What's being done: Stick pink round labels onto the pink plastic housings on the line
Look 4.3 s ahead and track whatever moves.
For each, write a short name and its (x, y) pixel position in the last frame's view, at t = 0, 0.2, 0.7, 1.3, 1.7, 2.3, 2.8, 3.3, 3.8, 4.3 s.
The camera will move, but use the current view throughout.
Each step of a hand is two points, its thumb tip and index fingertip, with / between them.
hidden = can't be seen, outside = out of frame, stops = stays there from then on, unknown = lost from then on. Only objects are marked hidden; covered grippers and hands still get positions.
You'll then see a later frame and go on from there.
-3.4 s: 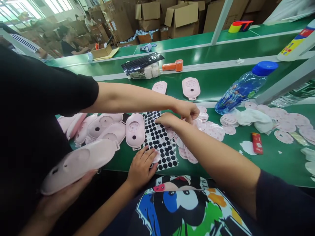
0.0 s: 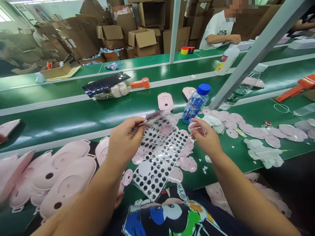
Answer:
sheet of black dot stickers: (160, 164) (160, 164) (160, 164) (160, 164) (160, 164) (160, 164) (160, 164) (160, 164) (160, 164) (155, 171)
mostly used black dot sticker sheets: (159, 130) (164, 126) (167, 125) (168, 143) (163, 147) (159, 135) (197, 135) (160, 134) (155, 130) (175, 147)
round label with white backing: hidden hidden (177, 110) (173, 139) (170, 147) hidden hidden (200, 142) hidden hidden
left hand: (143, 126)/(146, 121) (149, 123)/(151, 119) (164, 125)/(163, 116) (152, 139)/(160, 135) (148, 147)/(157, 143) (141, 133)/(138, 128) (147, 156)/(146, 147) (153, 142)/(148, 136) (144, 141)/(139, 132) (149, 171)/(153, 163)
right hand: (193, 129)/(191, 120) (187, 145)/(193, 124) (172, 130)/(169, 125) (188, 146)/(186, 126) (168, 159)/(163, 141) (187, 145)/(195, 121) (199, 127)/(197, 126) (196, 136)/(191, 134) (175, 136)/(177, 118) (178, 139)/(177, 133)

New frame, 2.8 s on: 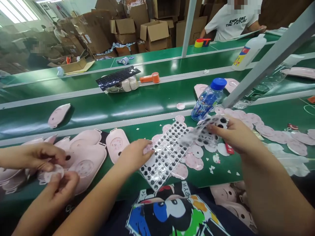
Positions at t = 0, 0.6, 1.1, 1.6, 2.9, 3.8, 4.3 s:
sheet of black dot stickers: (165, 156) (165, 156) (165, 156) (160, 164) (144, 125) (152, 132) (158, 137)
mostly used black dot sticker sheets: (206, 132) (167, 128) (163, 123) (181, 143) (194, 113) (180, 130) (171, 141)
left hand: (153, 148)/(152, 140) (159, 135)/(155, 130) (151, 133)/(146, 124) (154, 163)/(158, 157) (145, 139)/(146, 134) (157, 150)/(153, 130) (151, 139)/(153, 136)
right hand: (209, 124)/(207, 122) (206, 133)/(200, 130) (183, 130)/(186, 113) (185, 135)/(184, 129) (201, 108)/(205, 103) unknown

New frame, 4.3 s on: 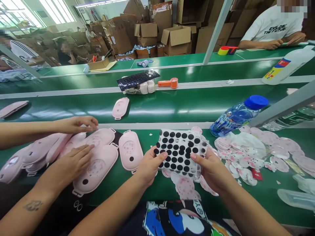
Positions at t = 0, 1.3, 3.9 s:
sheet of black dot stickers: (180, 152) (178, 157) (149, 132)
mostly used black dot sticker sheets: (193, 159) (196, 161) (162, 133)
left hand: (169, 152)/(170, 147) (166, 143)/(169, 142) unknown
right hand: (192, 152)/(191, 138) (192, 162)/(189, 152) (192, 132)/(184, 129)

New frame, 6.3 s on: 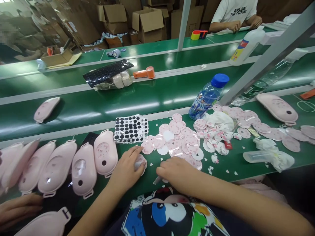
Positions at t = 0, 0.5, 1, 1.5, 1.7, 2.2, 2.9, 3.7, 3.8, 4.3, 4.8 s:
stack of pink round labels: hidden hidden (170, 137) (168, 131) (168, 133) (165, 132) (162, 134) (166, 136) (168, 135) stops
left hand: (143, 161)/(143, 148) (148, 162)/(148, 149) (160, 150)/(163, 139) (168, 138)/(164, 123) (170, 138)/(165, 124) (164, 133)/(162, 122) (145, 123)/(147, 117) (157, 127)/(162, 125) (154, 126)/(161, 123) (163, 127)/(164, 120) (162, 127)/(163, 118)
right hand: (166, 174)/(163, 176) (168, 169)/(163, 170) (187, 150)/(182, 150) (174, 134)/(170, 120) (171, 138)/(170, 126) (168, 140)/(166, 130) (165, 135)/(161, 123) (169, 138)/(163, 134) (169, 137)/(164, 133) (171, 136)/(165, 130) (166, 138)/(164, 127)

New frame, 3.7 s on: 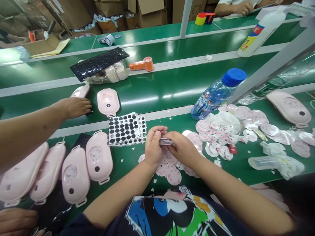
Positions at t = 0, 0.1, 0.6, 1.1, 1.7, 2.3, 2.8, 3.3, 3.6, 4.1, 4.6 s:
stack of pink round labels: (166, 141) (168, 139) (169, 136) (167, 137) (173, 128) (173, 131) (166, 135) (139, 139) (134, 151) (149, 158) (133, 151)
left hand: (156, 131)/(161, 128) (153, 131)/(161, 127) (163, 131)/(164, 123) (161, 130)/(163, 120) (165, 118)/(168, 115) (165, 119)/(169, 118) (155, 119)/(171, 124) (136, 126)/(143, 126) (129, 136)/(137, 136) (145, 141)/(152, 142) (128, 137)/(133, 136)
right hand: (169, 143)/(163, 139) (169, 142)/(164, 137) (171, 139)/(165, 133) (166, 141)/(164, 130) (172, 131)/(168, 122) (173, 133)/(169, 128) (166, 139)/(163, 131) (174, 153)/(161, 139) (171, 153)/(158, 149) (169, 135)/(166, 130) (162, 144)/(155, 132)

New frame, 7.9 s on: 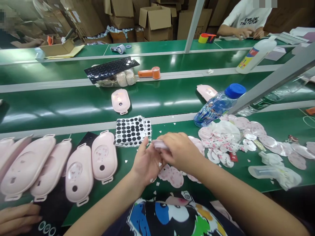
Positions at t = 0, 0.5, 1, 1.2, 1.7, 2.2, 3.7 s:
stack of pink round labels: (160, 145) (167, 130) (170, 129) (170, 131) hidden hidden hidden
second stack of pink round labels: hidden hidden (165, 169) (165, 169) (160, 168) (167, 174) (184, 167)
left hand: (148, 136)/(161, 139) (143, 136)/(151, 132) (142, 135)/(146, 131) (154, 147)/(155, 140) (148, 173)/(149, 167) (158, 179)/(164, 180) (166, 153)/(173, 155)
right hand: (164, 146)/(159, 139) (172, 133)/(163, 124) (177, 132)/(168, 130) (178, 133)/(170, 130) (170, 153)/(163, 150) (167, 155)/(162, 147) (177, 169)/(179, 159)

